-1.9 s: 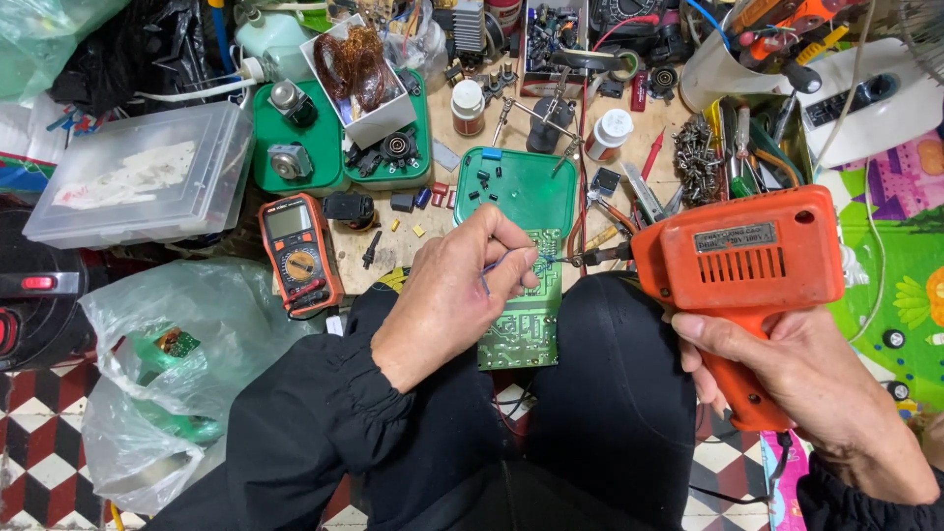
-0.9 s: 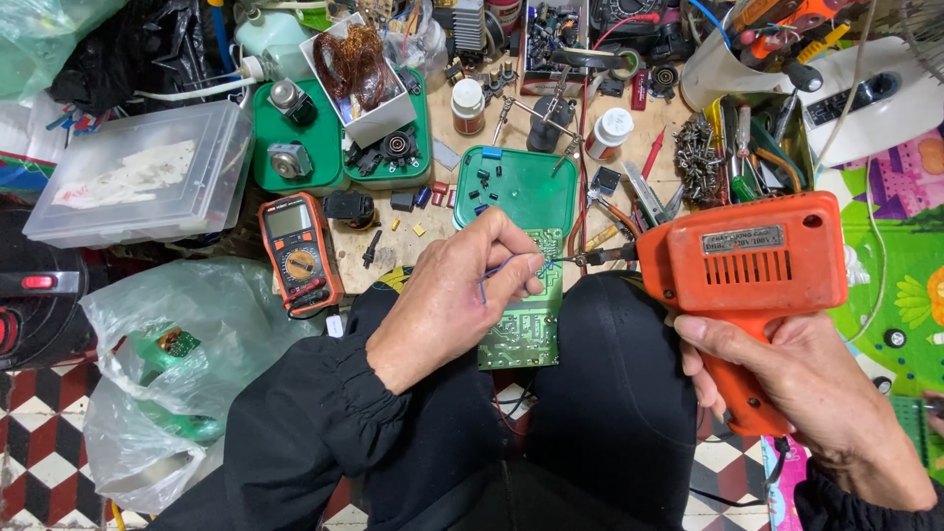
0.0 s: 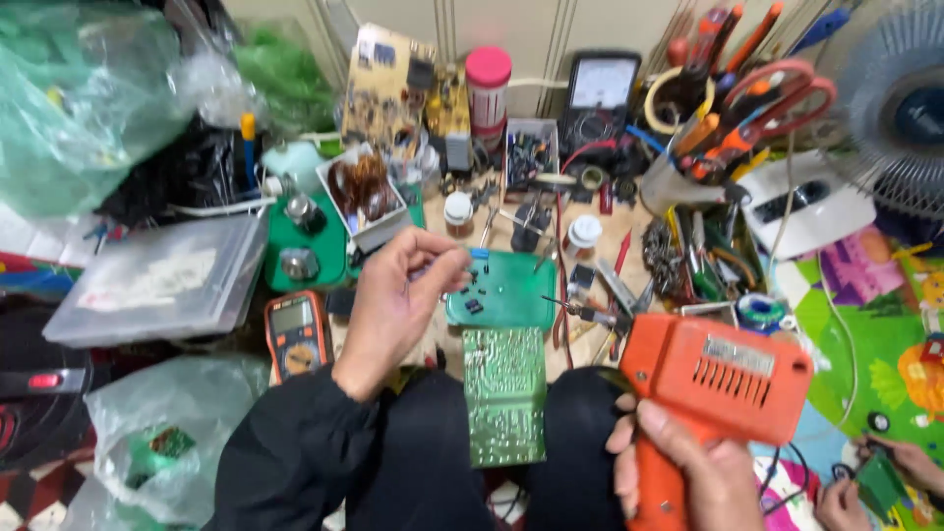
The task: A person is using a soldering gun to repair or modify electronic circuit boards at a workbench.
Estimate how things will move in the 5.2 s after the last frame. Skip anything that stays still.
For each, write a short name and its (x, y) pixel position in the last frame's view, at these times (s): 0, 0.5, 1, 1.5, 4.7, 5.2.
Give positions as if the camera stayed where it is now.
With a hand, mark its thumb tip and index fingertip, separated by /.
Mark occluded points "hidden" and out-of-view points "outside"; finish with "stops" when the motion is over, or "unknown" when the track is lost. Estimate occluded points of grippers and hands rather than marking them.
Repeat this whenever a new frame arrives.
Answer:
orange soldering gun: (708, 386) (722, 402) (737, 418) (733, 432) hidden (805, 390)
circuit board with green underside and brown component side: (504, 395) (504, 395) (504, 395) (506, 392) (532, 392) (505, 399)
left hand: (463, 257)/(462, 261) (511, 152)/(513, 142) (521, 133)/(525, 137) (487, 346)/(506, 338) (505, 355)/(533, 357) (495, 352)/(522, 349)

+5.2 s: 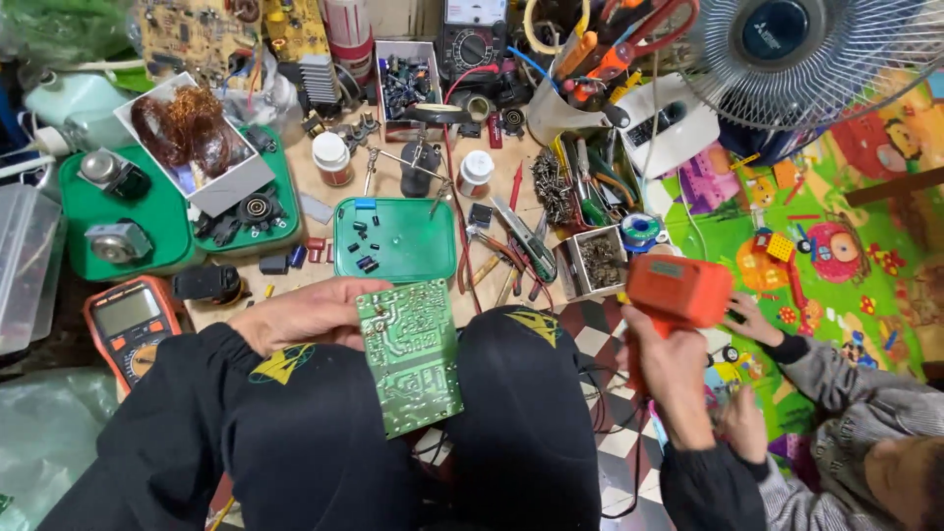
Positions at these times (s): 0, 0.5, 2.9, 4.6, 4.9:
orange soldering gun: (676, 295) (657, 272) hidden hidden hidden
right hand: (625, 309)/(619, 340) (616, 292)/(610, 317) unknown

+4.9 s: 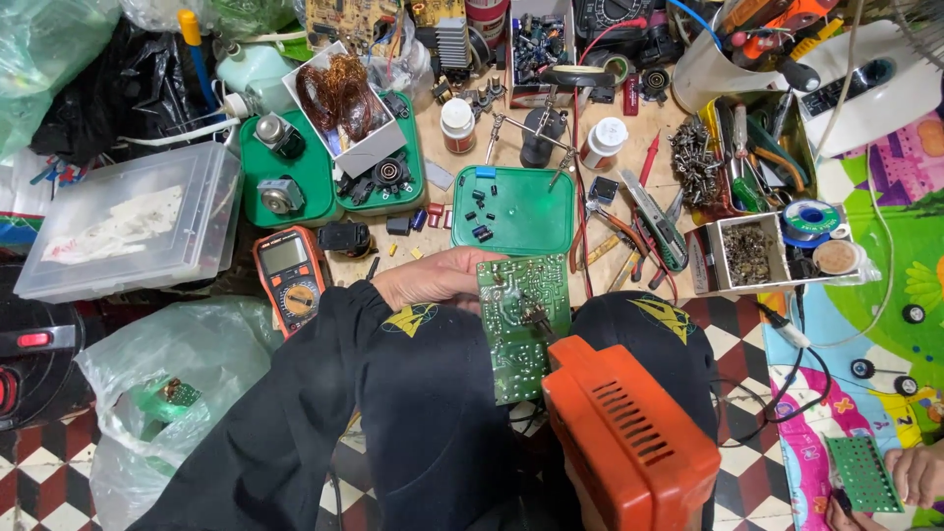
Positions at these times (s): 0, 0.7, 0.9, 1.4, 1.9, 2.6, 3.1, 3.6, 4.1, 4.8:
orange soldering gun: hidden (614, 435) (615, 435) (615, 438) (655, 433) (784, 384) (787, 378) (791, 382) (806, 391) (857, 445)
circuit board with green underside and brown component side: (525, 327) (527, 324) (528, 326) (526, 326) (529, 332) (531, 334) (532, 338) (530, 337) (533, 346) (548, 355)
left hand: (505, 286)/(531, 280) (503, 288)/(519, 278) (501, 289)/(521, 278) (502, 287)/(528, 277) (482, 268)/(495, 266) (478, 204)/(497, 208) (511, 291)/(539, 288) (511, 295)/(537, 288) (519, 303)/(543, 296) (530, 307)/(544, 312)

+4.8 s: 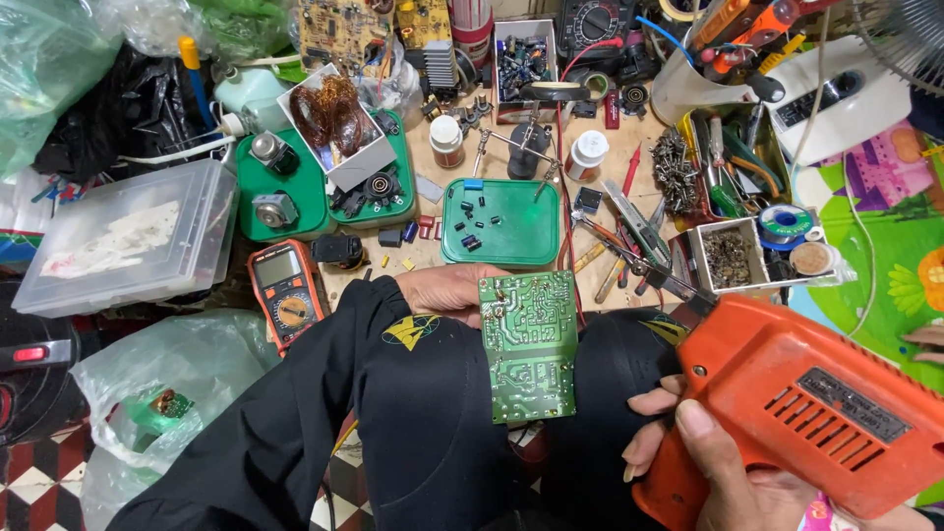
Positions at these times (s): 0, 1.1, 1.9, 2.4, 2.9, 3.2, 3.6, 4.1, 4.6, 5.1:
orange soldering gun: (808, 410) (795, 426) (827, 351) (733, 108) (687, 88) (699, 87) (694, 83) stops
circuit board with green underside and brown component side: (529, 347) (525, 352) (519, 320) (537, 270) (518, 170) (530, 164) (517, 157) (521, 162) (515, 161) (506, 158)
left hand: (513, 303)/(527, 307) (510, 305)/(543, 312) (519, 325)/(534, 291) (489, 311)/(493, 281) (514, 237)/(460, 112) (471, 200)/(497, 170) (463, 174)/(480, 161) (458, 184)/(481, 165) (452, 178)/(480, 156) (458, 176)/(475, 156)
right hand: (690, 401)/(674, 380) (682, 414)/(667, 394) (707, 354)/(696, 341) (606, 136)/(589, 118) (582, 117)/(578, 97) (590, 113)/(590, 93) (584, 113)/(593, 92) (591, 116)/(610, 87) (584, 118)/(600, 85) (581, 116)/(596, 93)

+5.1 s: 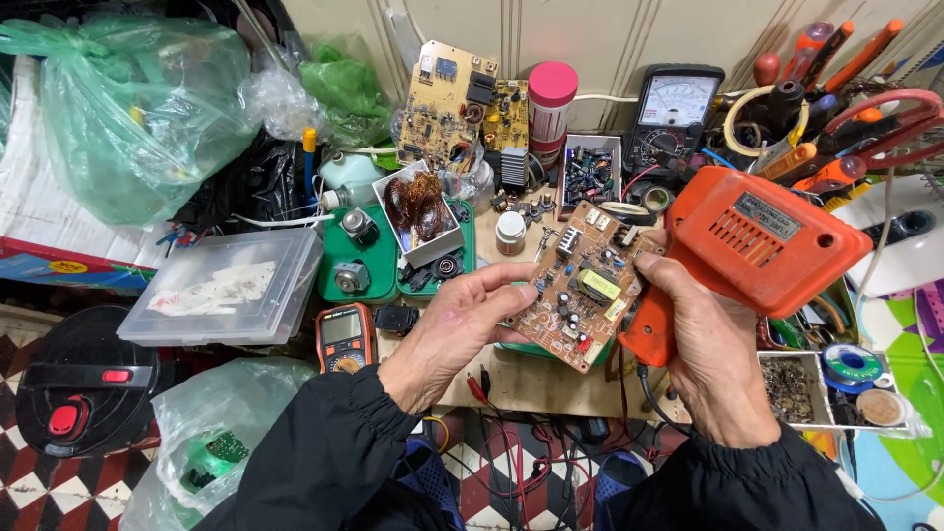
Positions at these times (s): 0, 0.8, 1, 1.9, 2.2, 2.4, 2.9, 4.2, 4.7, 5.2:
orange soldering gun: (755, 245) (748, 249) (744, 249) (743, 251) (744, 252) (746, 251) (748, 251) (724, 245) (753, 238) (772, 246)
circuit board with green underside and brown component side: (581, 288) (576, 288) (575, 288) (578, 289) (579, 292) (579, 292) (576, 287) (559, 290) (580, 268) (590, 267)
left hand: (532, 291)/(546, 270) (535, 294)/(542, 275) (533, 297)/(540, 276) (539, 301)/(545, 278) (538, 302)/(547, 283) (537, 293)/(546, 281) (534, 289)/(538, 285) (502, 286)/(516, 260) (514, 294)/(512, 285) (566, 352)/(555, 305)
right hand: (650, 253)/(666, 235) (644, 255)/(662, 236) (643, 255)/(655, 242) (641, 257)/(653, 241) (642, 256)/(650, 245) (645, 257)/(652, 240) (642, 258)/(655, 242) (628, 260)/(635, 250) (648, 249)/(663, 237) (660, 253)/(668, 242)

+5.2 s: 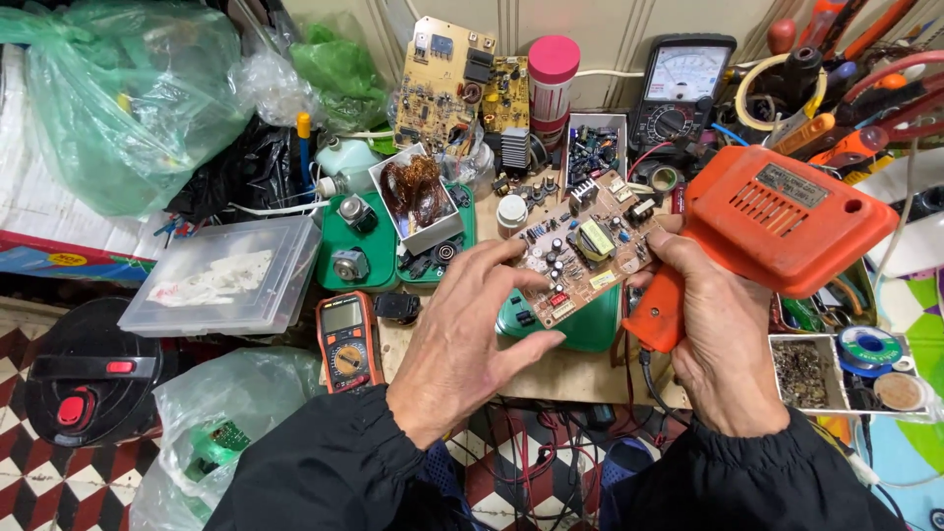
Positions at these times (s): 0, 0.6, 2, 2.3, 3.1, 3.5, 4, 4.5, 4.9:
orange soldering gun: (777, 221) (770, 221) (767, 223) (766, 224) (762, 229) (765, 231) (756, 234) stops
circuit board with green underside and brown component side: (583, 248) (584, 245) (579, 243) (578, 243) (574, 246) (576, 248) (570, 256) (567, 260) (565, 264)
left hand: (557, 336)/(545, 288) (553, 331)/(533, 308) (540, 327)/(538, 270) (538, 324)/(536, 271) (532, 324)/(529, 276) (536, 329)/(530, 271) (543, 327)/(521, 269) (543, 324)/(521, 261) (538, 319)/(514, 260)
right hand: (657, 232)/(666, 219) (657, 233)/(667, 220) (656, 235)/(670, 214) (654, 234)/(666, 227) (651, 242)/(658, 249) (655, 239)/(666, 228) (646, 244)/(656, 235) (643, 245)/(650, 235) (643, 247)/(653, 247)

